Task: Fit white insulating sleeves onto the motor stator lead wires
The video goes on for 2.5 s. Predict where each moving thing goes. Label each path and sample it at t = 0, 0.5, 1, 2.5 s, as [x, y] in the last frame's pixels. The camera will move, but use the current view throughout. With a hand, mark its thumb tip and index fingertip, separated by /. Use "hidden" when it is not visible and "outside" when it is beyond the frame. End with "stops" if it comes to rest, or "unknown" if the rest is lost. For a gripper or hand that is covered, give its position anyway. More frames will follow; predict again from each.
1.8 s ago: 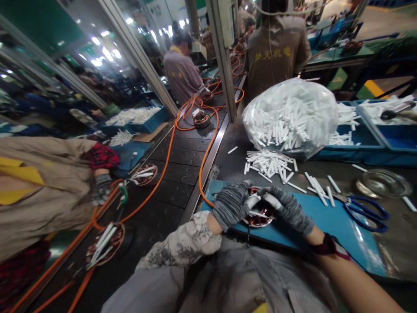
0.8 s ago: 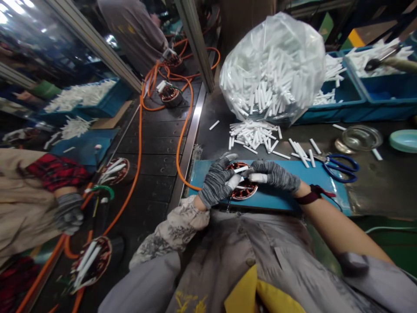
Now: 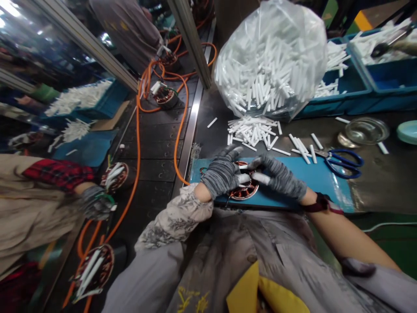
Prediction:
copper-wound motor stator with sleeved leads: [242, 181] [239, 180] [229, 170] [234, 171]
left hand: [248, 178]/[240, 175] [232, 192]/[229, 160] [230, 196]/[234, 166] [244, 187]/[246, 167]
right hand: [251, 174]/[248, 169] [252, 203]/[247, 198] [233, 177]/[233, 182] [263, 179]/[255, 175]

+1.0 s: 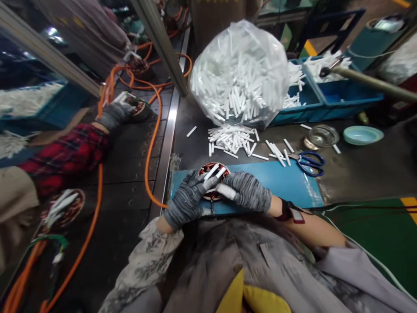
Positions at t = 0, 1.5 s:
left hand: [216, 208]/[218, 177] [229, 197]/[230, 176]
right hand: [218, 189]/[218, 193] [248, 187]/[239, 184]

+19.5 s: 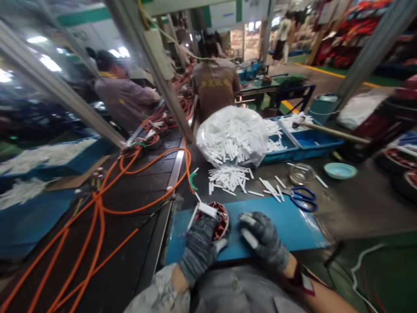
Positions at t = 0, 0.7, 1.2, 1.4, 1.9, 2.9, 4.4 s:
copper-wound motor stator with sleeved leads: [212, 223] [222, 228] [220, 231] [221, 232] [220, 232] [219, 230] [219, 228]
left hand: [222, 235]/[218, 217] [196, 207]/[205, 199] [182, 236]/[185, 230] [217, 230]/[217, 221] [217, 216]/[222, 219] [218, 223]/[217, 227] [216, 229]/[222, 215]
right hand: [247, 229]/[241, 219] [230, 224]/[222, 212] [234, 223]/[224, 208] [231, 215]/[224, 211] [235, 220]/[224, 213] [220, 222]/[219, 223] [230, 235]/[217, 228]

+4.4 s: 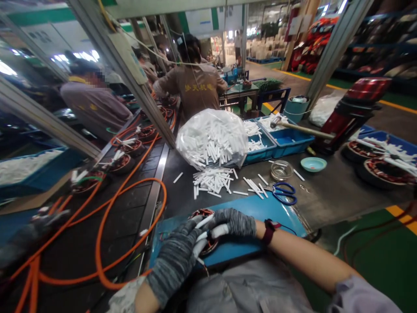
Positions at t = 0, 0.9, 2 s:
copper-wound motor stator with sleeved leads: [202, 231] [207, 235] [205, 223]
left hand: [200, 233]/[207, 218] [215, 228]/[219, 210] [206, 243]/[211, 227]
right hand: [212, 238]/[200, 232] [216, 227]/[211, 218] [215, 248]/[221, 246]

